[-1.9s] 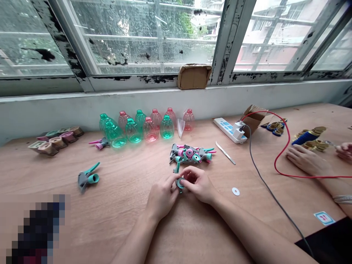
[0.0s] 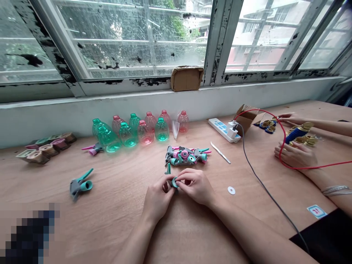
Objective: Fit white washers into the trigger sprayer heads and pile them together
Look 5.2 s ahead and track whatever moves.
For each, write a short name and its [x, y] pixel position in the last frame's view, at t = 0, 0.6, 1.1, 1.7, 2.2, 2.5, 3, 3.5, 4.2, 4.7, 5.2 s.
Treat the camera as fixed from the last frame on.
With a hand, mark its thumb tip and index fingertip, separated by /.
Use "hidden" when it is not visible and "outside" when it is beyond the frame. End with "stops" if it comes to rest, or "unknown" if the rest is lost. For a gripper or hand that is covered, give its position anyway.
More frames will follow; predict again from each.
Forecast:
teal and grey trigger sprayer head: [172, 180] [171, 180] [170, 179] [166, 158] [163, 160] stops
teal and grey trigger sprayer head: [80, 186] [80, 186] [80, 186] [80, 186] [80, 186] [91, 181] [122, 175] [125, 174] [132, 170] [171, 190] [172, 192]
white washer: [175, 182] [174, 182] [173, 182] [169, 160] stops
white washer: [232, 190] [232, 190] [232, 190] [232, 190] [232, 190] [232, 190] [232, 190] [215, 202] [189, 190] [177, 190] [176, 192]
left hand: [173, 187]/[177, 179] [171, 187]/[176, 179] [170, 186]/[174, 176] [161, 164]/[163, 155] [109, 172]/[105, 165] [124, 174]/[119, 175] [129, 177]/[131, 169] [129, 177]/[130, 168] [136, 172]/[134, 165] [168, 196]/[176, 189] [168, 199]/[180, 190]
right hand: [178, 183]/[174, 182] [179, 184]/[175, 186] [178, 184]/[172, 180] [176, 191]/[171, 185] [211, 185]/[213, 178] [215, 189]/[217, 178] [228, 198]/[221, 181] [219, 205]/[211, 194] [192, 193]/[192, 193] [175, 195]/[179, 192] [175, 200]/[181, 194]

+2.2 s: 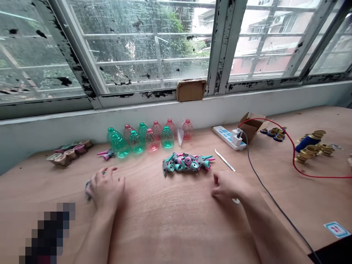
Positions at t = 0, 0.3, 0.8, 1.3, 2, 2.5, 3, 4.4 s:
teal and grey trigger sprayer head: [90, 188] [105, 183] [130, 179] [133, 178] [139, 175] [173, 195] stops
white washer: [236, 201] [236, 201] [236, 201] [218, 210] [192, 196] [179, 196] stops
left hand: [120, 176]/[117, 170] [133, 178]/[128, 179] [137, 181]/[138, 174] [136, 181]/[137, 173] [143, 177]/[141, 171] [172, 201]/[179, 195] [172, 204]/[183, 196] [174, 203]/[180, 197]
right hand: [214, 193]/[217, 186] [218, 198]/[220, 186] [232, 207]/[225, 190] [222, 214]/[214, 202] [195, 200]/[195, 200] [177, 200]/[181, 198] [177, 205]/[184, 200] [178, 197]/[181, 196]

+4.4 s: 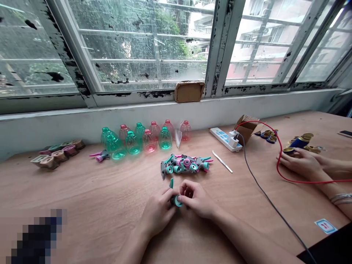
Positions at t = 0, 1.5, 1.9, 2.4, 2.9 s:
teal and grey trigger sprayer head: [175, 197] [173, 195] [149, 175] [156, 166] [156, 166]
white washer: [178, 199] [175, 199] [149, 177] [159, 168] [159, 168]
left hand: [174, 205]/[180, 200] [173, 202]/[178, 196] [151, 180]/[150, 168] [161, 189]/[164, 181] [174, 206]/[178, 193]
right hand: [178, 199]/[181, 198] [179, 198]/[176, 199] [179, 197]/[178, 200] [181, 197]/[181, 199] [184, 201]/[179, 189]

